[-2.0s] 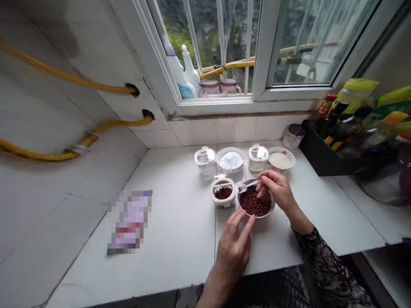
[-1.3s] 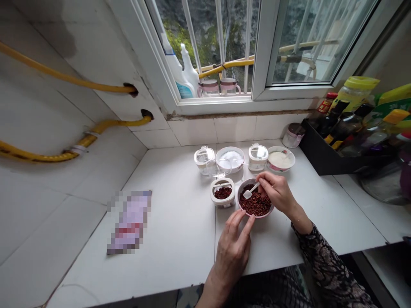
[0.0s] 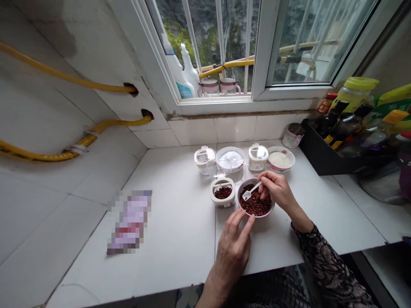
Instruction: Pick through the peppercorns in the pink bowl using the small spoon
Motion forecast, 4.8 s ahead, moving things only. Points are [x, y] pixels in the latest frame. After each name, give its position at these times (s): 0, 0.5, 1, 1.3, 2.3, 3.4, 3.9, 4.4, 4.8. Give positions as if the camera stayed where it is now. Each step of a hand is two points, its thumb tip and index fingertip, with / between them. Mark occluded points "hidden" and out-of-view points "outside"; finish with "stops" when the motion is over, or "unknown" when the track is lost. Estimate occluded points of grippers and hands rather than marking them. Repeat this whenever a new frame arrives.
small white plastic spoon: [252, 190] [233, 188] [250, 193] [250, 194] [252, 191] [254, 197] [249, 184] [247, 183] [251, 191]
right hand: [259, 177]/[258, 181] [246, 192]/[239, 193] [256, 184]/[253, 189] [256, 184]/[254, 187] [259, 181]/[257, 184] [258, 187]/[256, 189] [259, 174]/[257, 177] [260, 178]/[254, 180] [257, 184]/[254, 189]

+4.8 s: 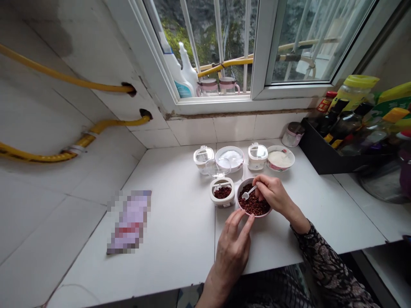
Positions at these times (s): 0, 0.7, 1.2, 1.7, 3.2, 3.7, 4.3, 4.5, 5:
small white plastic spoon: [250, 191] [249, 193] [248, 195] [251, 192] [231, 189] [253, 189] [251, 190] stops
right hand: [256, 183]/[253, 188] [254, 185]/[252, 188] [254, 187]/[251, 190] [257, 183]/[255, 187] [243, 188]/[236, 190] [259, 181]/[255, 186] [258, 181]/[255, 186] stops

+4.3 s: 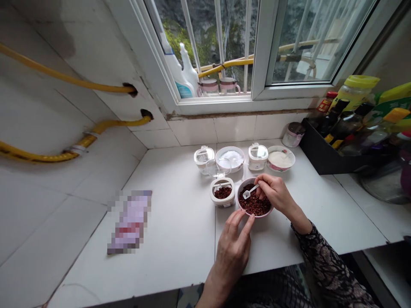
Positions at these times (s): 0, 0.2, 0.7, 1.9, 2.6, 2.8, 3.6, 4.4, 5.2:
small white plastic spoon: [252, 190] [252, 190] [250, 190] [250, 191] [251, 187] [243, 181] [250, 192] stops
right hand: [258, 182]/[255, 186] [258, 181]/[255, 186] [256, 182]/[253, 186] [255, 184]/[252, 188] [259, 177]/[258, 180] [255, 176]/[252, 178] [257, 184]/[254, 190] [261, 182]/[258, 185] [259, 185]/[255, 188]

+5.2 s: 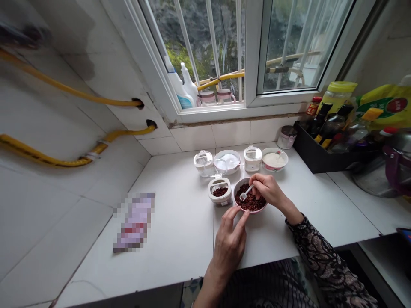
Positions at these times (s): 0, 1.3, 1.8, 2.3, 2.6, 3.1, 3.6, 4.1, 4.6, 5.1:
small white plastic spoon: [248, 191] [246, 183] [232, 184] [256, 178] [248, 193] [246, 190] [248, 187] [248, 189] [248, 193] [249, 188]
right hand: [254, 183]/[250, 187] [253, 176]/[252, 177] [245, 181]/[240, 181] [260, 173]/[256, 177] [250, 184]/[247, 191] [249, 183]/[247, 189] [255, 176]/[253, 181] [253, 178]/[251, 183] [252, 181]/[251, 186] [253, 177]/[253, 182]

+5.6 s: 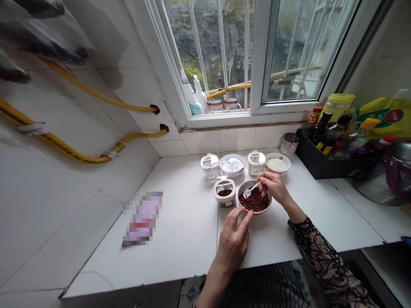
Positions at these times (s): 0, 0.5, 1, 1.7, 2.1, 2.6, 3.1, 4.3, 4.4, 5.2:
small white plastic spoon: [252, 188] [234, 186] [250, 191] [251, 190] [251, 188] [232, 188] [249, 192] [233, 188] [236, 186] [251, 189]
right hand: [258, 178]/[257, 182] [243, 187]/[238, 188] [254, 182]/[253, 187] [254, 181]/[254, 186] [257, 178]/[257, 181] [243, 190]/[237, 192] [254, 182]/[253, 188] [242, 190]/[236, 191] [248, 184]/[242, 186] [256, 179]/[255, 184]

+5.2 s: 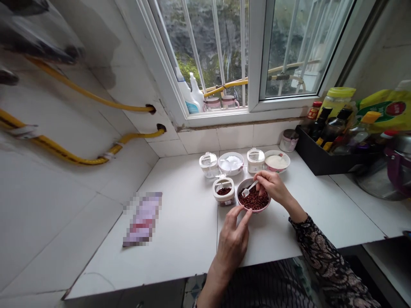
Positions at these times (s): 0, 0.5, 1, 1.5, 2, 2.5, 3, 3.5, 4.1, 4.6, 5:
small white plastic spoon: [250, 187] [248, 184] [235, 183] [248, 190] [251, 187] [248, 190] [248, 191] [249, 188] [241, 178] [248, 183] [249, 191]
right hand: [255, 177]/[254, 182] [253, 171]/[253, 176] [248, 180]/[242, 182] [252, 180]/[251, 185] [254, 178]/[253, 183] [251, 181]/[250, 186] [251, 181]/[251, 186] [252, 178]/[253, 183] [251, 170]/[248, 174] [254, 174]/[252, 179] [251, 182]/[251, 187]

